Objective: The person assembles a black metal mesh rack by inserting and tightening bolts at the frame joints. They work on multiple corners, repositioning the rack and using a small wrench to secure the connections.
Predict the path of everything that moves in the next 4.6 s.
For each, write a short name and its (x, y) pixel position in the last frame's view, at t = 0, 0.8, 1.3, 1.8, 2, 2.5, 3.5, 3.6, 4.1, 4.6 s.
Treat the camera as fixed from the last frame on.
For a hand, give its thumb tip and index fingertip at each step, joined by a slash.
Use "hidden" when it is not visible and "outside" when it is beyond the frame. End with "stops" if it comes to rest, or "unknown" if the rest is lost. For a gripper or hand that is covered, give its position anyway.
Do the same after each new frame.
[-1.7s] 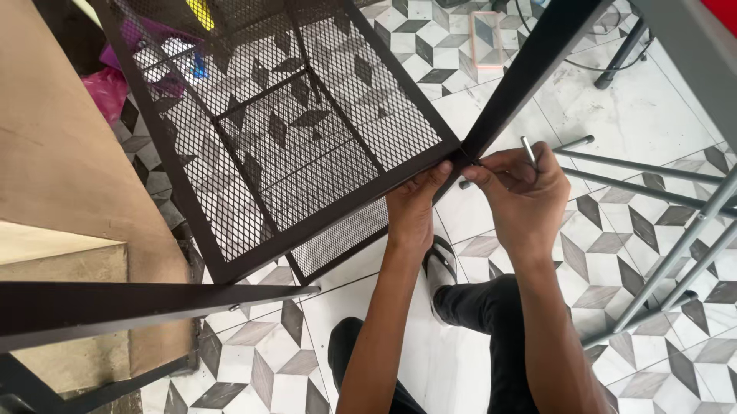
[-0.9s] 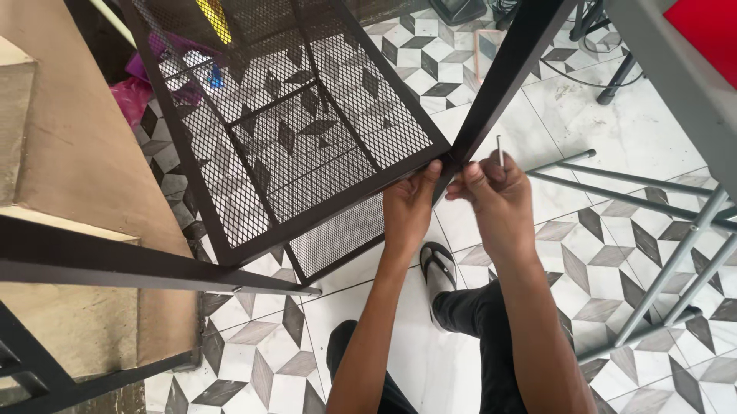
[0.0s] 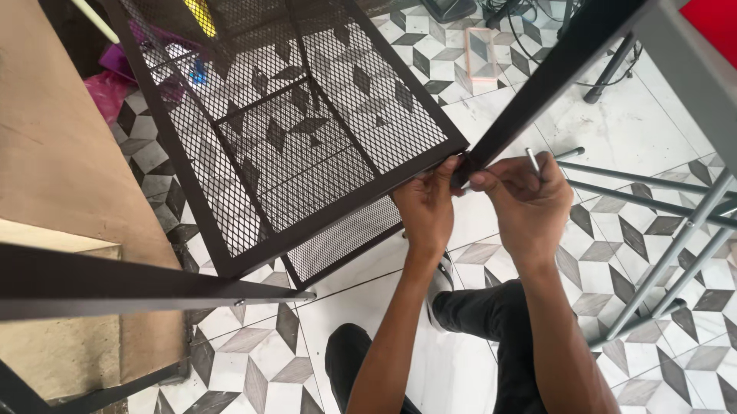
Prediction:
black metal mesh rack: (288, 129) (277, 118) (290, 125) (287, 132) (286, 133) (287, 130) (285, 122) (290, 123) (289, 120) (292, 113)
small silver hex wrench: (533, 161) (525, 155) (500, 160) (480, 182) (480, 185) (482, 184) (477, 183) (482, 183) stops
left hand: (453, 158)/(457, 157) (457, 156)/(458, 147) (465, 171)/(460, 160) (453, 167)/(446, 152) (452, 166)/(445, 151) (456, 163)/(448, 147) (459, 169)/(443, 143) (470, 184)/(446, 143) (459, 168)/(452, 148) (446, 177)/(450, 177)
right hand: (479, 175)/(503, 169) (487, 158)/(499, 170) (481, 167)/(487, 163) (487, 190)/(486, 207) (490, 193)/(488, 209) (485, 191)/(490, 207) (487, 176)/(477, 198) (490, 173)/(486, 199) (493, 168)/(498, 203) (495, 170)/(493, 201)

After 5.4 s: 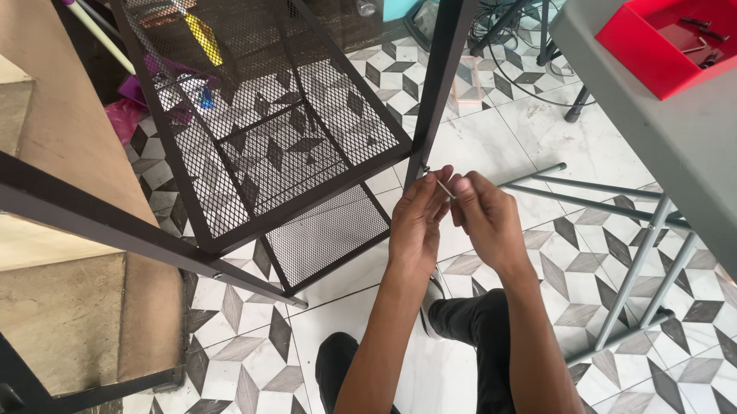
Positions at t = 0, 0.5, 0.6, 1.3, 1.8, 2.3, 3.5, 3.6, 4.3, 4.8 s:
right hand: (461, 179)/(455, 205) (455, 187)/(458, 192) (447, 193)/(455, 197) (462, 190)/(452, 207) (446, 199)/(446, 212) (461, 193)/(456, 203) (457, 183)/(440, 203) (454, 174)/(446, 201) (457, 185)/(449, 195) (453, 198)/(451, 190)

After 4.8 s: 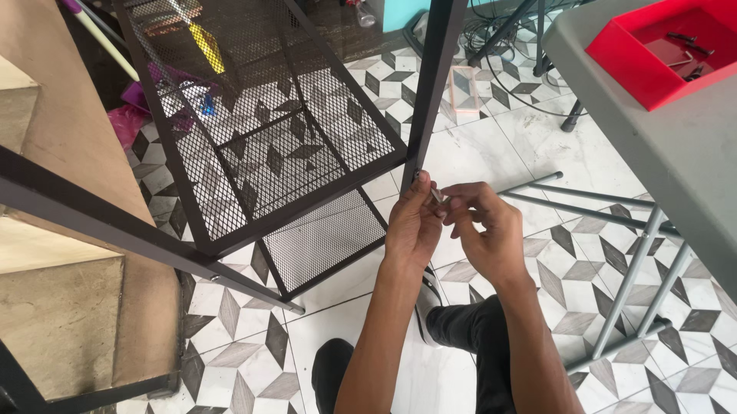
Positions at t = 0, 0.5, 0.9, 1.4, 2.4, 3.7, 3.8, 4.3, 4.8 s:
left hand: (422, 177)/(425, 183) (428, 184)/(435, 178) (424, 178)/(430, 180) (424, 176)/(432, 180) (424, 183)/(436, 176) (420, 176)/(427, 178) (420, 176)/(428, 177) (428, 178)/(437, 172) (433, 178)/(439, 174)
right hand: (450, 202)/(448, 195) (449, 196)/(457, 190) (434, 199)/(439, 213) (451, 187)/(444, 209) (458, 184)/(450, 208) (432, 199)/(448, 201) (433, 199)/(448, 206) (458, 183)/(445, 202) (467, 182)/(453, 213)

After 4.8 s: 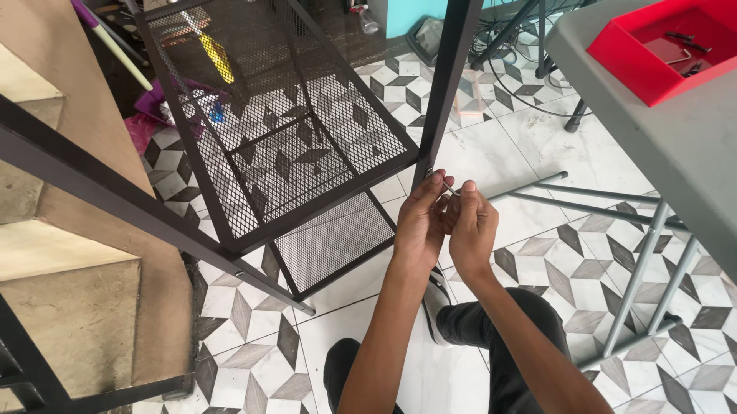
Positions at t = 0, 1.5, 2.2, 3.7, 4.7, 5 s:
black metal mesh rack: (278, 136) (280, 139) (284, 145) (287, 147) (285, 142) (295, 141)
small silver hex wrench: (450, 190) (437, 194) (447, 187) (439, 191) (417, 196) (413, 201)
left hand: (438, 180)/(444, 176) (413, 170)/(421, 180) (428, 205)/(418, 201) (412, 176)/(422, 177) (397, 171)/(428, 175) (392, 175)/(402, 179)
right hand: (472, 183)/(459, 214) (450, 187)/(445, 190) (448, 198)/(452, 191) (437, 193)/(444, 189) (436, 187)/(423, 191) (424, 194)/(415, 196)

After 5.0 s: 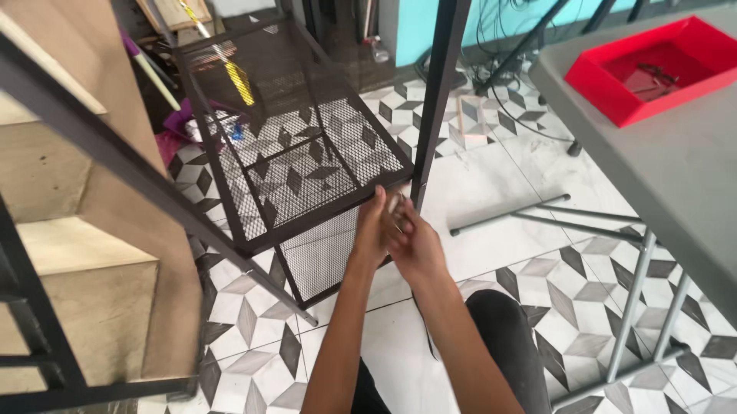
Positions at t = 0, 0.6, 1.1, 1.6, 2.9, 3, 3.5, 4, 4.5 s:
black metal mesh rack: (293, 152) (310, 140) (274, 42) outside outside outside (191, 42) (211, 71) (225, 71)
small silver hex wrench: (397, 207) (450, 160) (502, 48) outside hidden hidden outside hidden hidden
left hand: (380, 183)/(390, 187) (225, 230)/(191, 229) (152, 162)/(181, 149) unknown
right hand: (408, 201)/(400, 203) (469, 131)/(451, 137) (466, 90)/(448, 94) outside unknown

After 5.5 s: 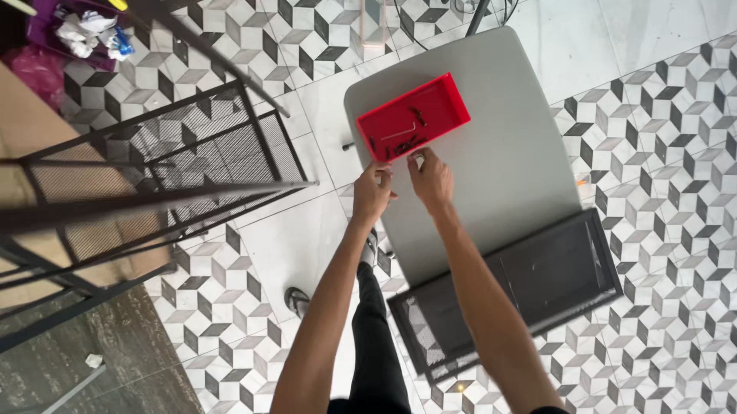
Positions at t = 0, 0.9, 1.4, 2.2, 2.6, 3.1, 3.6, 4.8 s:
black metal mesh rack: (155, 173) (155, 173) (155, 173) (155, 173) (155, 173) (155, 173) (155, 173) (153, 214)
black mesh shelf panel: (507, 293) (507, 293) (507, 293) (473, 287) (471, 280) (436, 338) outside (149, 338)
small black bolt: (415, 145) (412, 198) (406, 338) hidden hidden hidden hidden hidden
left hand: (387, 173)/(389, 168) (404, 215)/(401, 200) (404, 344)/(405, 337) (406, 364)/(386, 370) (418, 365)/(418, 368) outside outside (113, 412)/(116, 405)
right hand: (410, 159)/(414, 157) (415, 200)/(412, 196) (411, 331)/(409, 327) (609, 242)/(605, 239) (602, 241)/(590, 239) (621, 302)/(594, 292) outside (272, 212)/(252, 217)

